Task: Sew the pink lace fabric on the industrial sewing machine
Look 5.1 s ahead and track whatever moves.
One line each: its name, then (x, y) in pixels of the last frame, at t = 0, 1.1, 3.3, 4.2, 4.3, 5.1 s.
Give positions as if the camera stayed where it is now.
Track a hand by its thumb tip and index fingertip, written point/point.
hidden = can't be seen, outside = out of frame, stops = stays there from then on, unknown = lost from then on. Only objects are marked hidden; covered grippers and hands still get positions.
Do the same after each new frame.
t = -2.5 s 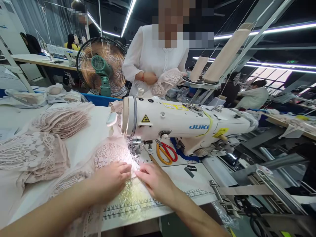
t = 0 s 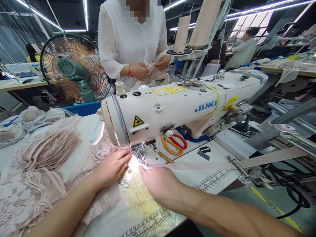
pink lace fabric piece: (101, 168) (120, 198) (125, 186) (130, 177) (130, 177) (126, 170)
left hand: (126, 163)/(133, 156) (122, 157)/(120, 161) (134, 164)/(130, 158) (132, 190)/(125, 169) (129, 188)/(124, 166) (119, 164)/(118, 147)
right hand: (154, 187)/(137, 168) (132, 218)/(125, 206) (148, 179)/(145, 179) unknown

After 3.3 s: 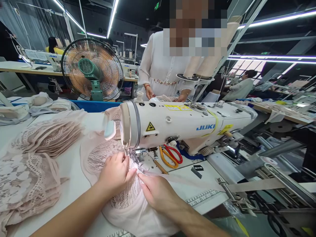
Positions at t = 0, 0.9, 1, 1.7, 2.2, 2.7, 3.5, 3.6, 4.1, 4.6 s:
pink lace fabric piece: (118, 188) (125, 179) (125, 179) (122, 172) (120, 168) (116, 153) (109, 141) (109, 141) (108, 138) (107, 136)
left hand: (131, 167)/(127, 161) (125, 193)/(121, 171) (122, 190)/(121, 167) (116, 165)/(117, 148) (115, 154)/(116, 149) (130, 204)/(134, 191) (129, 188)/(131, 189) (128, 187)/(131, 186) (128, 179)/(131, 171) (125, 170)/(128, 158)

